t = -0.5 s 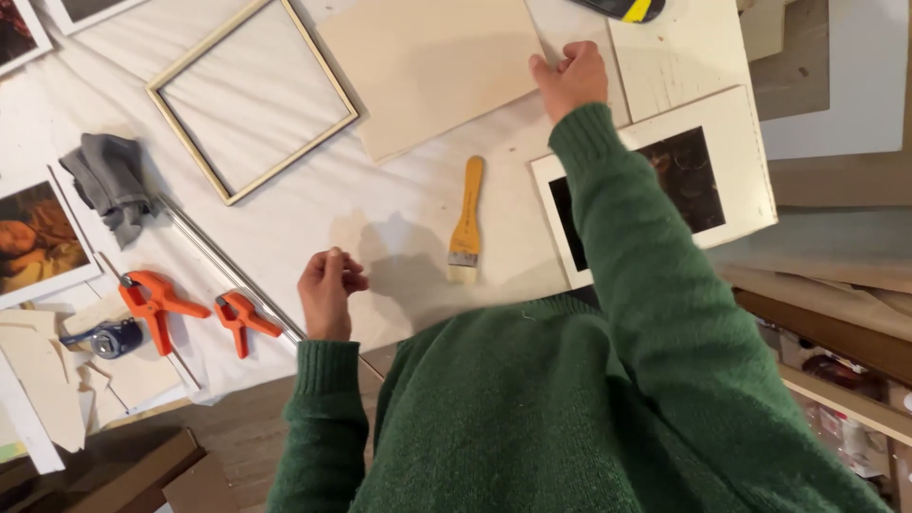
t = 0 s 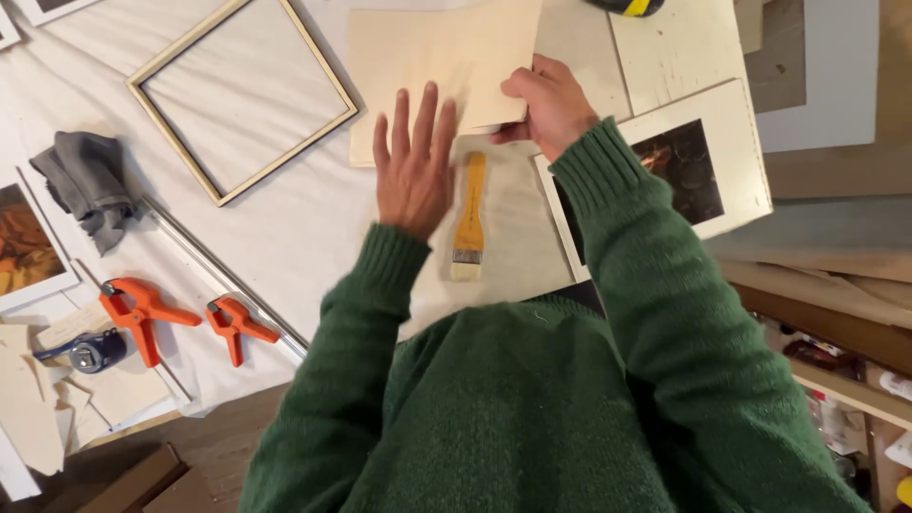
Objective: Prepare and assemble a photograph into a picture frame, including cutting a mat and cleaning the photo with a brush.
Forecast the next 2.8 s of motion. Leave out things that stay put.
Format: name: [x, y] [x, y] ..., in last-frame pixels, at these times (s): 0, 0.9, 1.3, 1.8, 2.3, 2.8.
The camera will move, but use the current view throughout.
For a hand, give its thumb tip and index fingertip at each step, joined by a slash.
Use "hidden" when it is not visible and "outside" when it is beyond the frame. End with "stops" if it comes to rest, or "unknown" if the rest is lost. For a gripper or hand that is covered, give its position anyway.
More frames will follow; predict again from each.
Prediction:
cream paper sheet: [445, 64] [519, 147] [592, 184] [510, 196] [480, 177] [400, 369]
cream mat board: [413, 143] [394, 241] [426, 255] [436, 263] [425, 251] [412, 268]
left hand: [449, 163]/[436, 105] [348, 263]/[354, 246] [358, 279]/[365, 262] [382, 278]/[375, 260] [376, 274]/[372, 268] [371, 288]/[368, 283]
right hand: [509, 76]/[492, 69] [584, 195]/[598, 179] [613, 220]/[602, 207] [512, 292]/[503, 257] [510, 314]/[508, 295] [509, 301]/[518, 288]

